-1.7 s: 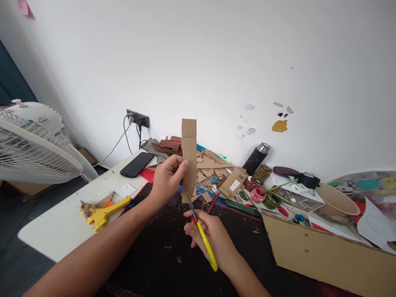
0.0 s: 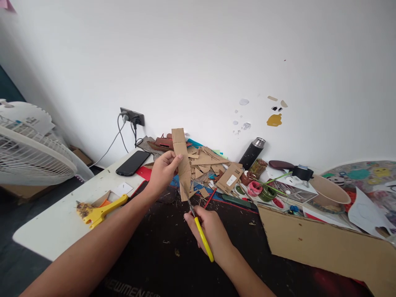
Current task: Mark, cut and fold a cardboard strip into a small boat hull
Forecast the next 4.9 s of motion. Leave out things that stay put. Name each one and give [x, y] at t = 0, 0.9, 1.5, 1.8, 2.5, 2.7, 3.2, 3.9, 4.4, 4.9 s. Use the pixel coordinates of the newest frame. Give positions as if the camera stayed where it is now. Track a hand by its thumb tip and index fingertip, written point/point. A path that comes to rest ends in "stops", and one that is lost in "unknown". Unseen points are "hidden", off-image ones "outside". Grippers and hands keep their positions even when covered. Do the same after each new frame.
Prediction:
right hand: [184, 214]/[189, 224] [187, 216]/[190, 224] [178, 246]/[182, 217] [177, 250]/[180, 217] [177, 217]/[180, 216] [177, 215]/[180, 216] [179, 213]/[183, 221] [178, 215]/[187, 225] [185, 215]/[188, 225] [178, 220]/[184, 224]

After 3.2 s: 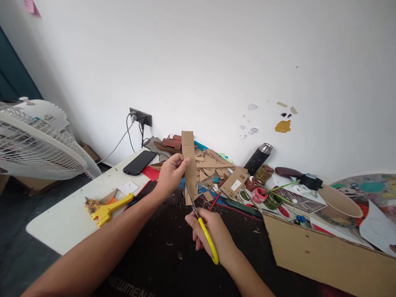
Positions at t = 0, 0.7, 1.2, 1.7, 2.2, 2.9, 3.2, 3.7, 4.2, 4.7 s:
brown cardboard strip: [190, 166] [191, 167] [190, 167] [190, 166] [191, 167] [192, 168] [192, 169] [193, 169] [192, 169] [182, 159]
left hand: [194, 158]/[186, 166] [195, 160]/[185, 167] [193, 160]/[184, 167] [195, 161]/[185, 167] [197, 161]/[186, 167] [195, 162]/[187, 169] [196, 163]/[188, 169] [197, 163]/[188, 170] [196, 162]/[187, 171] [185, 152]/[176, 161]
right hand: [184, 215]/[187, 223] [183, 217]/[191, 228] [189, 218]/[192, 228] [182, 223]/[188, 227] [181, 229]/[185, 221] [184, 213]/[186, 223] [184, 215]/[188, 225] [183, 216]/[190, 227] [189, 217]/[191, 228] [186, 219]/[192, 226]

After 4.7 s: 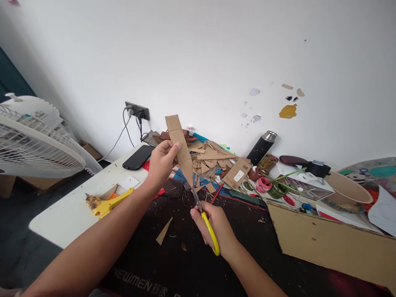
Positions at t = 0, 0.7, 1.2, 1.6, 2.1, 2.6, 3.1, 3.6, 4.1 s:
brown cardboard strip: [181, 149] [191, 156] [197, 159] [198, 160] [184, 149] [211, 200] [221, 205] [209, 202] [207, 191]
scissors with yellow and red handles: [202, 213] [222, 200] [225, 199] [226, 196] [226, 195] [233, 196] [233, 196] [224, 200] [225, 199]
left hand: [184, 142]/[174, 153] [196, 153]/[189, 160] [202, 159]/[193, 165] [202, 159]/[195, 165] [195, 156]/[190, 164] [205, 188]/[217, 184] [211, 197]/[221, 195] [222, 186]/[212, 191] [216, 178]/[213, 178]
right hand: [188, 210]/[195, 217] [214, 190]/[207, 199] [213, 190]/[212, 198] [214, 191]/[215, 198] [215, 189]/[214, 196] [230, 185]/[221, 201] [224, 185]/[220, 201] [210, 194]/[211, 199] [212, 193]/[213, 199]

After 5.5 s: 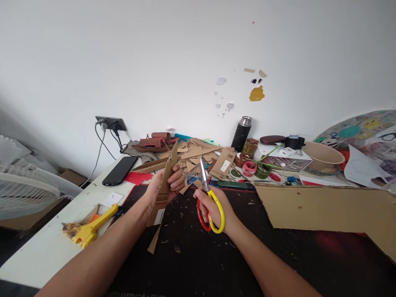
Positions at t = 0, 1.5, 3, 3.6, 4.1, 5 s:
brown cardboard strip: [165, 186] [196, 202] [159, 156] [161, 157] stops
scissors with yellow and red handles: [208, 193] [222, 184] [199, 202] stops
left hand: [180, 167]/[174, 171] [204, 198]/[198, 205] [159, 151]/[159, 156] [162, 152]/[160, 157] [163, 151]/[162, 157] [165, 152]/[164, 159]
right hand: [195, 189]/[196, 197] [209, 176]/[211, 182] [187, 202]/[185, 204] [185, 204]/[185, 205] [183, 205]/[186, 210] [184, 203]/[190, 211]

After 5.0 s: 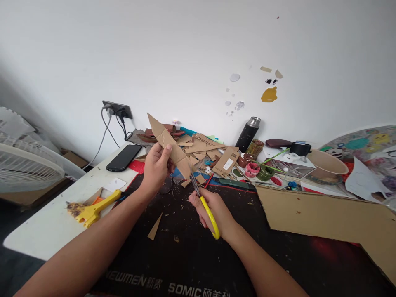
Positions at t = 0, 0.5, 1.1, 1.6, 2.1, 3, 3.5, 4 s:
left hand: [173, 143]/[171, 151] [174, 145]/[172, 151] [175, 146]/[172, 152] [183, 150]/[178, 158] stops

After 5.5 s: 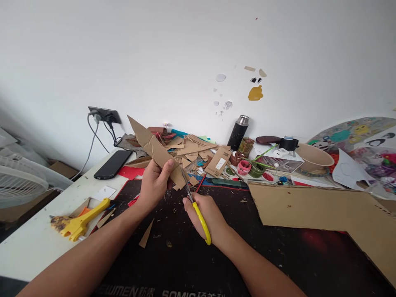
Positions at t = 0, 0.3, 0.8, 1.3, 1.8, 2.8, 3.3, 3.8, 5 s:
brown cardboard strip: [157, 151] [158, 152] [159, 151] [158, 149] [159, 150] [160, 151] [160, 150] [160, 149] [165, 156]
right hand: [184, 199]/[189, 210] [184, 200]/[189, 210] [178, 202]/[185, 211] [169, 215]/[181, 209] [175, 204]/[184, 210] [182, 201]/[186, 213] [169, 215]/[180, 214] [167, 225]/[177, 209] [181, 200]/[183, 211]

